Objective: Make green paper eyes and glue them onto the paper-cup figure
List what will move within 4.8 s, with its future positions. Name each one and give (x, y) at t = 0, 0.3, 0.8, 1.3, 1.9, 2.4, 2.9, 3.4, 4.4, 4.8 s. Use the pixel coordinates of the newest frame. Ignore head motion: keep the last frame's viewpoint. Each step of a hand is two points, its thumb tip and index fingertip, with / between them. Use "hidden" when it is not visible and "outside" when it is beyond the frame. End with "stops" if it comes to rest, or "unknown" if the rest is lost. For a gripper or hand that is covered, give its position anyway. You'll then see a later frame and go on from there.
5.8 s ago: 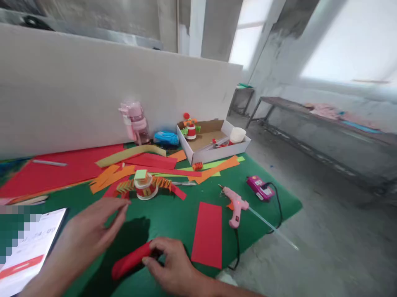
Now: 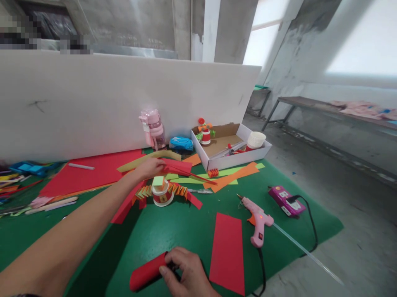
red paper tube: (150, 271) (150, 271) (150, 272) (150, 273) (150, 272) (151, 256) (158, 253) (159, 251) (153, 262) (150, 267)
lime green paper piece: hidden hidden hidden hidden (157, 153) (138, 194) (124, 261) (133, 261) (147, 287) (158, 276)
left hand: (166, 166)/(165, 169) (165, 171)/(165, 170) (162, 180)/(160, 180) (165, 179)/(161, 179) (154, 158)/(149, 160) (124, 198)/(122, 201) (106, 289)/(116, 285) (113, 296)/(127, 287) outside outside
right hand: (160, 270)/(162, 275) (160, 269)/(162, 276) (159, 267)/(162, 277) (159, 267)/(161, 277) (159, 266)/(161, 276) (163, 259)/(161, 264) (159, 247)/(165, 250) (158, 246)/(166, 246) outside/(148, 282) (154, 286)/(159, 268)

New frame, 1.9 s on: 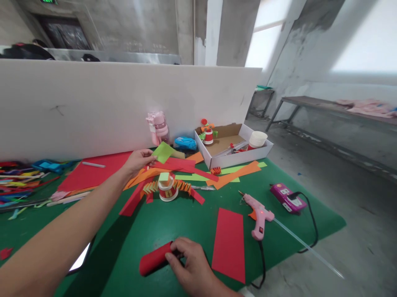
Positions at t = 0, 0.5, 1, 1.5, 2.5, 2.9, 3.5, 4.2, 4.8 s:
red paper tube: (157, 258) (157, 246) (162, 244) (163, 243) (154, 255) (150, 261) stops
lime green paper piece: (163, 152) (147, 187) (135, 245) (143, 246) (156, 267) (165, 259) (155, 279) (150, 270) (148, 272)
left hand: (160, 156)/(156, 158) (134, 189)/(132, 193) (119, 269)/(128, 266) (126, 275)/(138, 268) outside/(150, 296) (123, 292)/(134, 277) (137, 287)/(144, 286) (140, 279)/(139, 282) (138, 278)/(138, 284)
right hand: (166, 254)/(167, 262) (169, 246)/(168, 251) (165, 234)/(171, 240) (165, 233)/(172, 236) (150, 277)/(156, 265) (162, 266)/(165, 253) (156, 271)/(156, 274) (150, 273)/(153, 273) (151, 270)/(158, 271)

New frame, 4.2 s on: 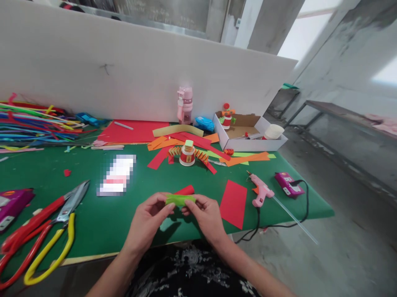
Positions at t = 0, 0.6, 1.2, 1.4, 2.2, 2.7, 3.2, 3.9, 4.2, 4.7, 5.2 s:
lime green paper piece: (180, 200) (178, 201) (181, 202) (180, 203) (179, 204) (179, 204) (179, 204) (179, 206) (180, 208) (161, 198) (180, 223)
left hand: (175, 202)/(171, 206) (174, 200)/(170, 206) (176, 204)/(174, 208) (174, 200)/(169, 208) (167, 195)/(165, 197) (178, 202)/(172, 210) (177, 201)/(172, 208) (176, 202)/(173, 209) (175, 204)/(173, 211) (161, 197)/(157, 201) (176, 225)/(170, 227)
right hand: (182, 199)/(181, 203) (182, 199)/(183, 204) (181, 200)/(182, 204) (180, 200)/(181, 205) (181, 200)/(181, 205) (180, 200)/(180, 206) (179, 200)/(179, 207) (178, 203)/(178, 206) (175, 203)/(178, 207) (198, 186)/(191, 194) (171, 230)/(173, 224)

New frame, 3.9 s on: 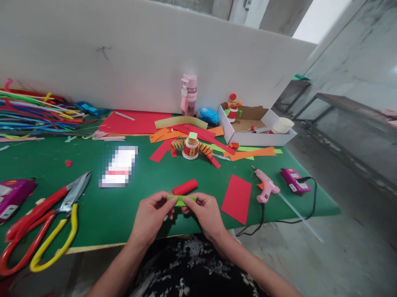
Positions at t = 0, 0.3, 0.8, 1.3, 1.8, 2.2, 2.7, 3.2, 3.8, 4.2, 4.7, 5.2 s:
lime green paper piece: (182, 200) (183, 202) (164, 192) (183, 218) (180, 242) (188, 228) (189, 235) (185, 238) (187, 242) (191, 239) (189, 242) (187, 247)
left hand: (179, 196)/(176, 204) (178, 198)/(176, 205) (163, 192)/(159, 195) (179, 220)/(173, 221) (178, 240)/(169, 240) (172, 224)/(168, 218) (186, 234)/(178, 234) (194, 245)/(188, 237) (182, 241)/(179, 229) (160, 221)/(157, 220) (190, 237)/(181, 233) (185, 247)/(177, 240)
right hand: (181, 197)/(181, 201) (178, 197)/(182, 202) (203, 181)/(195, 188) (174, 225)/(176, 219) (211, 228)/(207, 219) (189, 237)/(194, 241) (186, 245)/(193, 248) (186, 253)/(192, 253) (186, 252)/(193, 252) (190, 251)/(196, 250) (186, 248)/(193, 252) (186, 249)/(194, 252)

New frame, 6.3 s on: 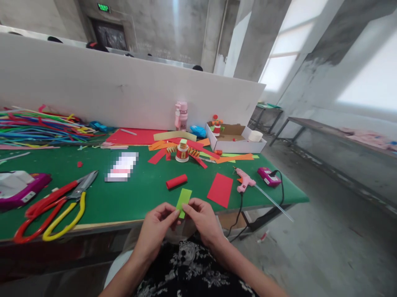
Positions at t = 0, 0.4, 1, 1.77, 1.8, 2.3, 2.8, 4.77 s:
lime green paper piece: (183, 202) (170, 215) (174, 219) (164, 188) (168, 189) (191, 194) (179, 194) (178, 201)
red utility knife: (54, 196) (54, 196) (54, 196) (54, 196) (54, 196) (54, 196) (61, 189) (124, 190)
left hand: (183, 208)/(177, 215) (176, 205)/(168, 212) (185, 208)/(180, 212) (162, 193)/(155, 198) (164, 194)/(157, 199) (121, 193)/(120, 196) (70, 185)/(71, 183) unknown
right hand: (180, 203)/(186, 212) (173, 225)/(176, 231) (179, 213)/(178, 219) (181, 200)/(182, 197) (177, 202)/(178, 197) (185, 196)/(188, 199) (188, 194)/(182, 191) (176, 225)/(180, 205)

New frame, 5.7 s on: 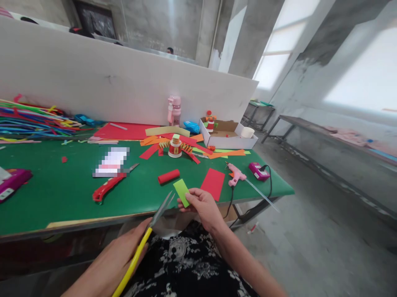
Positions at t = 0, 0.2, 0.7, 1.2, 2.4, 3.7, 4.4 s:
lime green paper piece: (182, 193) (179, 196) (175, 202) (175, 202) (187, 187) (179, 202) (176, 206)
red and yellow scissors: (150, 228) (152, 227) (156, 226) (157, 225) (123, 191) (126, 188) (126, 188)
left hand: (147, 241)/(159, 216) (149, 238)/(162, 215) (151, 239)/(165, 212) (154, 242)/(167, 215) (121, 195)/(116, 192) (169, 204)/(165, 211) (176, 207)/(170, 214)
right hand: (183, 193)/(183, 196) (181, 196)/(180, 199) (176, 202)/(178, 207) (175, 203)/(177, 208) (188, 185)/(188, 184) (176, 200)/(180, 207) (180, 200)/(180, 212)

